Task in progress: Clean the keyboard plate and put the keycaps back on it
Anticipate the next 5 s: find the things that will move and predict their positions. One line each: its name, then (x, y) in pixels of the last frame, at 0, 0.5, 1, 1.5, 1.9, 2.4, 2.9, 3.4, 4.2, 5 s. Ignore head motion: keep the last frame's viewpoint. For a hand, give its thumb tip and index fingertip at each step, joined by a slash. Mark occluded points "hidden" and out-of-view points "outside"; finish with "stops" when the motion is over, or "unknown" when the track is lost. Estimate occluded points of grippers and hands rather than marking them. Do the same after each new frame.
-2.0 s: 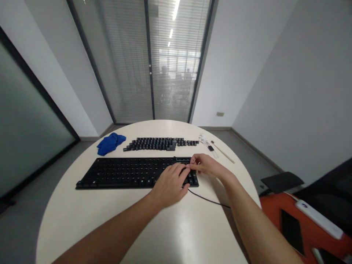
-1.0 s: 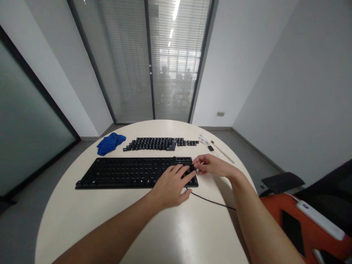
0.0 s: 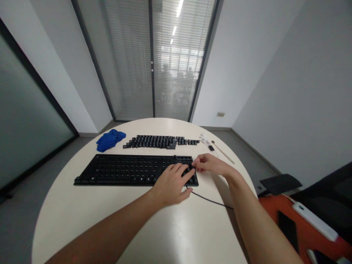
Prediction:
right hand: (191, 166)/(197, 167) (190, 166)/(196, 169) (189, 167)/(194, 167) (189, 166)/(195, 167) (193, 168)/(189, 166) (197, 169)/(192, 165) (197, 169)/(192, 165) (198, 171)/(191, 165) (194, 171)/(190, 169) (198, 153)/(196, 150)

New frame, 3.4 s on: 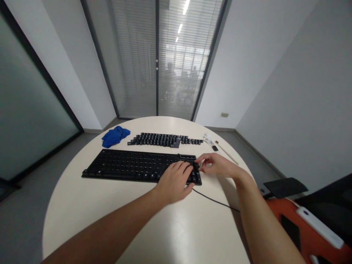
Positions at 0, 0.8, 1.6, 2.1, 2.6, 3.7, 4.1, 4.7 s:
small black keycap: (200, 143) (200, 143) (200, 143) (202, 145) (201, 145) (193, 163) stops
right hand: (202, 170)/(195, 164) (198, 170)/(194, 168) (202, 153)/(200, 149) (199, 149)/(201, 142) (201, 147)/(201, 145) (193, 162)/(192, 165) (193, 162)/(192, 159) (191, 163)/(189, 158)

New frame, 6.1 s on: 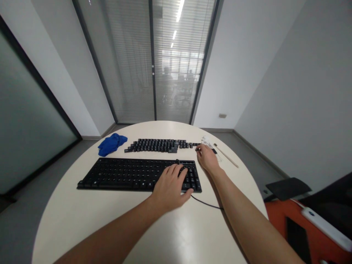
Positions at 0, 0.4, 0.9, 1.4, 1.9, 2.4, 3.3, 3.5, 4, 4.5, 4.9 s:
small black keycap: (197, 150) (195, 151) (185, 168) (185, 168) (186, 166) (187, 167) (188, 168) hidden hidden hidden hidden
small black keycap: (191, 147) (191, 147) (191, 147) (191, 147) (191, 147) (191, 147) (191, 147) (192, 147) (192, 151) (193, 153) (183, 167)
left hand: (192, 189)/(188, 170) (187, 187)/(185, 172) (184, 181)/(184, 172) (184, 181)/(184, 172) (186, 185)/(186, 170) (189, 191)/(187, 171) (189, 193)/(186, 169) (189, 193)/(186, 169) (189, 193)/(186, 169) (180, 177)/(180, 168) (180, 177)/(180, 169)
right hand: (198, 151)/(197, 148) (196, 151)/(196, 151) (186, 169)/(185, 169) (186, 168)/(187, 170) (188, 165)/(185, 160) (187, 168)/(183, 160) (193, 155)/(193, 146) (193, 154)/(194, 144) (192, 154)/(192, 147) (193, 154)/(190, 152) (186, 170)/(181, 167)

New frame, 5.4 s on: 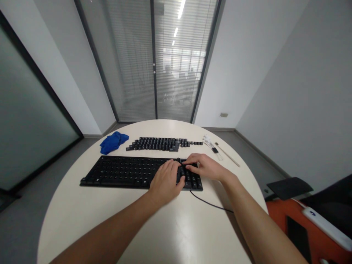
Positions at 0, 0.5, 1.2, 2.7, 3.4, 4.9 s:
left hand: (182, 176)/(182, 168) (181, 176)/(180, 172) (181, 176)/(181, 173) (177, 171)/(179, 167) (175, 170)/(179, 167) (187, 185)/(186, 171)
right hand: (187, 167)/(181, 166) (183, 165)/(183, 168) (186, 167)/(184, 168) (185, 171)/(181, 168) (185, 167)/(184, 168) (185, 166)/(180, 158)

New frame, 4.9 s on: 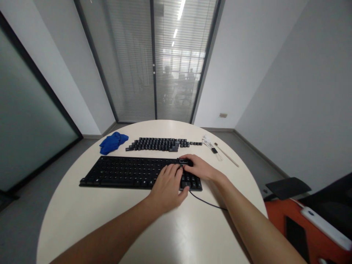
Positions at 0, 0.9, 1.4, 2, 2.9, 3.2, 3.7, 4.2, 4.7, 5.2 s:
small black keycap: (200, 144) (200, 144) (200, 144) (200, 144) (203, 148) (202, 155) (196, 157) (196, 161) stops
right hand: (184, 166)/(179, 159) (183, 167)/(179, 158) (183, 167)/(179, 159) (201, 152)/(204, 143) (201, 151)/(202, 146) (202, 155)/(201, 156) (195, 154)/(195, 160) (195, 160)/(195, 165) (194, 163)/(195, 166) (197, 167)/(195, 167)

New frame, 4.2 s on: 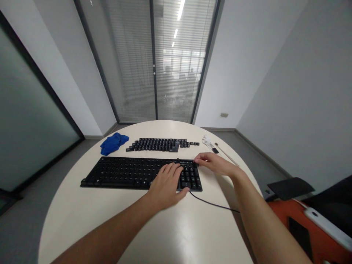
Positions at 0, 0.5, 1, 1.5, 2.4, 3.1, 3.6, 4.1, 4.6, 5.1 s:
right hand: (194, 160)/(195, 165) (194, 163)/(195, 166) (197, 167)/(195, 167) (197, 165)/(196, 165) (196, 165)/(194, 164) (194, 162)/(191, 159) (189, 161)/(189, 163) (188, 162)/(190, 163) (198, 152)/(199, 144) (198, 151)/(200, 143)

